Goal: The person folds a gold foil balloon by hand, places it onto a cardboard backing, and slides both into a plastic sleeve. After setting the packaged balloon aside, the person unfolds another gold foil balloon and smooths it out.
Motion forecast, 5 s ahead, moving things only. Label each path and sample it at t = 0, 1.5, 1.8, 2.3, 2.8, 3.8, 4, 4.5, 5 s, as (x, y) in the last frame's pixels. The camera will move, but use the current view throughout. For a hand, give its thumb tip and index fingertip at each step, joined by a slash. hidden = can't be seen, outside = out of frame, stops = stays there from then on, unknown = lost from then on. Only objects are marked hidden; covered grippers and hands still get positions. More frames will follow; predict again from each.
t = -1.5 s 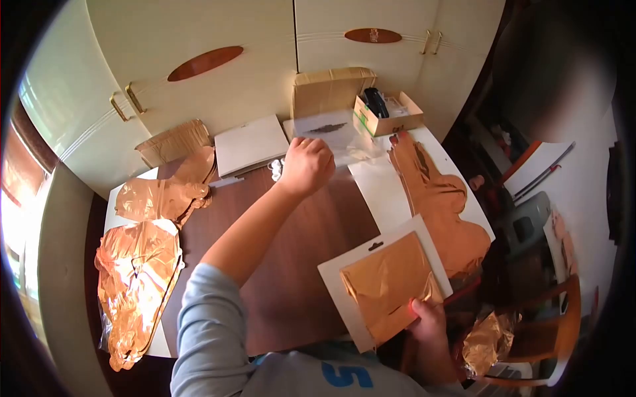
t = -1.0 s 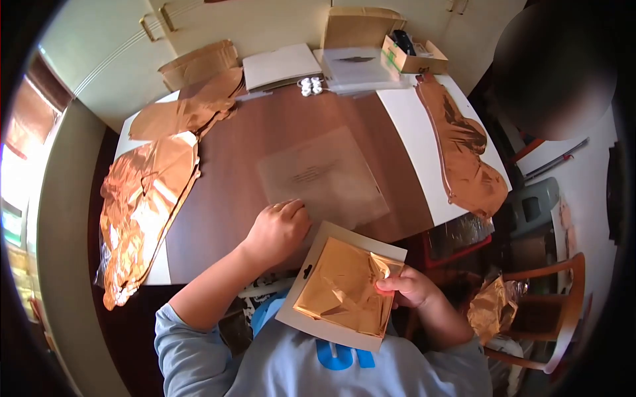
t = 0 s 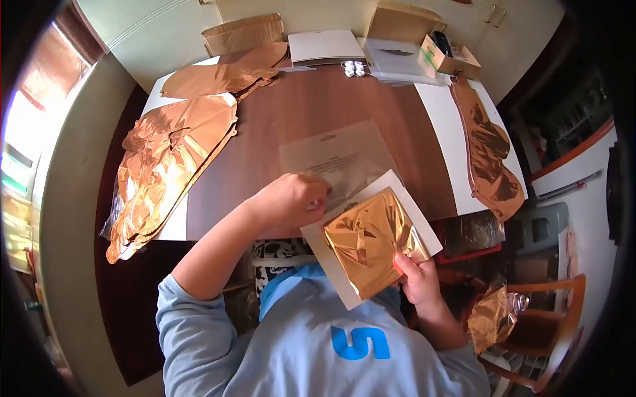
folded gold foil balloon: (374, 243) (367, 236) (368, 239) (353, 231) (347, 222) (337, 209) (331, 195) (330, 176) (336, 167)
white cardboard backing: (371, 239) (364, 237) (366, 237) (349, 235) (342, 224) (333, 202) (329, 191) stops
clear plastic sleeve: (338, 164) (352, 159) (351, 159) (342, 166) (336, 174) (325, 163) (320, 160) (314, 142) (314, 142)
left hand: (321, 206)/(316, 202) (320, 190)/(315, 188) (317, 195)/(311, 192) (299, 171)/(288, 135) (307, 214)/(298, 192) (316, 260)/(320, 202) (320, 235)/(322, 194) (308, 195)/(315, 182) (305, 188)/(313, 173)
right hand: (399, 254)/(395, 246) (387, 256)/(384, 247) (386, 259)/(387, 247) (377, 251)/(362, 250) (371, 246)/(357, 246) (364, 224)/(357, 208) (360, 208)/(351, 194) (365, 188)/(363, 186) (368, 133)/(368, 126)

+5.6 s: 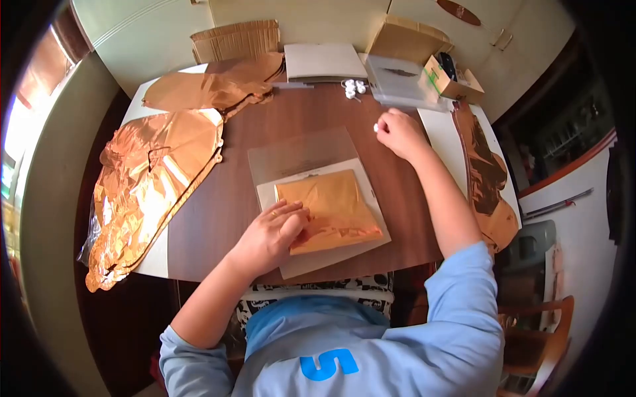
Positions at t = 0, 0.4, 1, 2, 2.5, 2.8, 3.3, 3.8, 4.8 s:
folded gold foil balloon: (330, 210) (331, 211) (334, 216) (322, 234) (335, 252) (341, 261) (338, 255) (326, 267) (324, 311)
white cardboard backing: (324, 216) (324, 216) (324, 216) (320, 224) (330, 249) (335, 259) (332, 251) (322, 260) (324, 306)
clear plastic sleeve: (308, 171) (308, 171) (308, 171) (308, 171) (316, 197) (324, 207) (330, 223) (320, 243) (324, 306)
small white ribbon coil: (377, 128) (373, 269) hidden hidden hidden hidden hidden hidden hidden
left hand: (298, 236)/(303, 223) (292, 236)/(298, 219) (294, 220)/(298, 211) (297, 253)/(281, 194) (319, 283)/(304, 227) (325, 291)/(313, 245) (334, 296)/(344, 276) (260, 258)/(255, 233) (278, 332)/(284, 313)
right hand: (379, 128)/(383, 130) (384, 270)/(386, 268) (342, 236)/(336, 221) (347, 261)/(345, 245) (376, 306)/(390, 309) (361, 297)/(345, 298) (361, 295)/(341, 296) (350, 302)/(339, 294) (380, 307)/(368, 297)

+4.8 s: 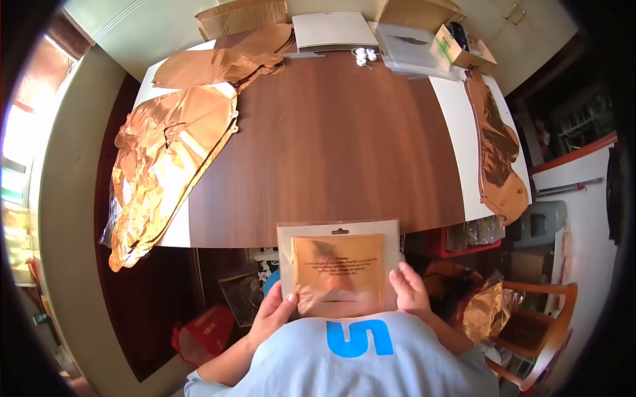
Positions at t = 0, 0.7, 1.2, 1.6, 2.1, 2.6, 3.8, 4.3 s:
folded gold foil balloon: (339, 273) (344, 226) (350, 220) (356, 217) (342, 213) (340, 208) (338, 198) (337, 188)
white cardboard backing: (339, 270) (345, 225) (350, 218) (354, 215) (341, 209) (341, 206) (339, 199) (338, 191)
clear plastic sleeve: (339, 268) (345, 223) (351, 215) (355, 213) (342, 208) (342, 205) (340, 197) (340, 186)
left hand: (295, 294)/(301, 275) (319, 274)/(291, 227) (342, 221)/(317, 173) (359, 215)/(350, 167) (322, 266)/(315, 224) (320, 260)/(322, 223) (355, 256)/(372, 220) (353, 246)/(373, 217)
right hand: (392, 270)/(381, 260) (383, 272)/(404, 224) (368, 268)/(355, 254) (352, 265)/(342, 258) (352, 258)/(342, 255) (365, 262)/(353, 255) (383, 248)/(364, 252) (383, 240)/(370, 252)

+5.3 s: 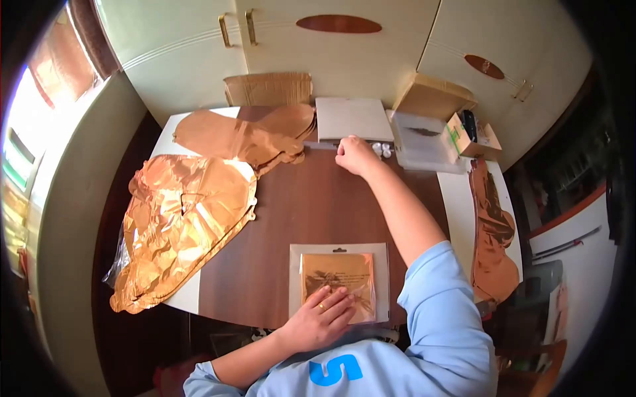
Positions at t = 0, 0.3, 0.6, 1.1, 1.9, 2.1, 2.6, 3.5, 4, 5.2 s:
thin translucent straw: (326, 146) (334, 148) (323, 148) (391, 313) (385, 312) hidden hidden hidden hidden hidden
left hand: (345, 326)/(353, 309) (344, 327)/(352, 311) (342, 328)/(349, 315) (342, 327)/(349, 319) (344, 327)/(353, 321) (345, 328)/(351, 320) (359, 337)/(375, 321) (365, 343)/(383, 320) (369, 343)/(381, 324) (234, 354)/(222, 360)
right hand: (339, 159)/(341, 157) (347, 165)/(351, 158) (337, 160)/(341, 157) (403, 318)/(406, 316) (385, 316)/(393, 309) (384, 313)/(391, 308) (388, 327)/(391, 322) (396, 326)/(397, 324) (368, 369)/(372, 366) (376, 340)/(380, 325)

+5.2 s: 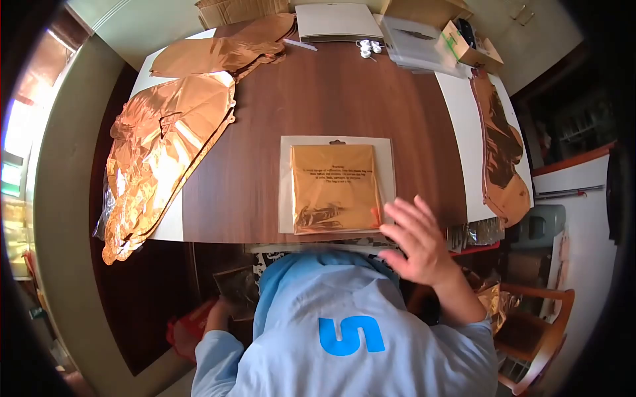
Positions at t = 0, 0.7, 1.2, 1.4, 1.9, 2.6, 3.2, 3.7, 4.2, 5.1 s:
folded gold foil balloon: (335, 189) (335, 189) (340, 193) (338, 189) (325, 207) (437, 179) (440, 251) (498, 233) hidden hidden
white cardboard backing: (337, 186) (337, 186) (341, 190) (338, 186) (327, 203) (428, 171) (438, 245) (495, 234) hidden hidden
clear plastic sleeve: (337, 186) (337, 186) (341, 190) (338, 186) (327, 203) (428, 171) (438, 245) (495, 234) hidden hidden
left hand: (237, 292)/(226, 301) (288, 272)/(270, 254) (299, 239)/(289, 233) (295, 234)/(288, 218) (289, 252)/(297, 247) (288, 259)/(296, 252) (249, 303)/(248, 299) (248, 302)/(247, 296) (239, 301)/(237, 301) (139, 233)/(136, 225)
right hand: (383, 251)/(386, 230) (375, 244)/(375, 238) (374, 231)/(382, 225) (380, 220)/(398, 196) (416, 230)/(422, 227) (491, 202)/(480, 184) (479, 246)/(477, 242) (492, 249)/(492, 247) (475, 212)/(476, 213) (261, 221)/(259, 215)

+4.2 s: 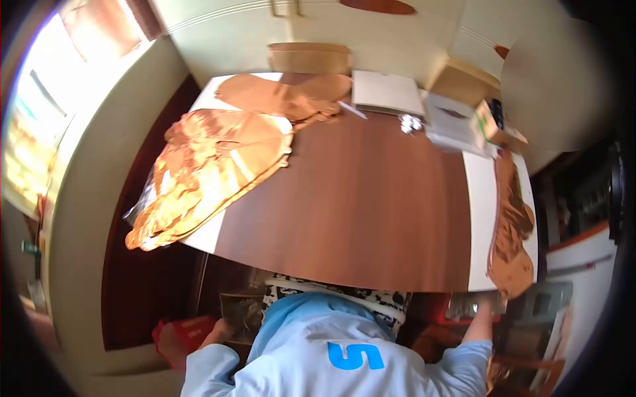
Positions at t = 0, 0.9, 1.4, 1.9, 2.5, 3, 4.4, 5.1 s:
gold letter A foil balloon: (214, 167) (208, 166) (203, 155) (257, 87) (381, 172) (397, 196) (388, 197) (388, 197)
long copper-gold foil balloon: (512, 226) (512, 226) (512, 226) (512, 226) (512, 226) (512, 226) (501, 211) (584, 300)
left hand: (238, 323)/(235, 323) (172, 232)/(171, 225) (162, 194)/(154, 196) (210, 185)/(203, 164) (208, 165)/(200, 158) (365, 170)/(375, 143) (440, 196)/(449, 181) (501, 228)/(500, 193)
right hand: (481, 284)/(482, 286) (296, 254)/(294, 249) (184, 193)/(188, 192) (274, 37)/(277, 40) (395, 251)/(376, 252) (394, 250)/(412, 214) (505, 187)/(507, 191) (595, 265)/(594, 263)

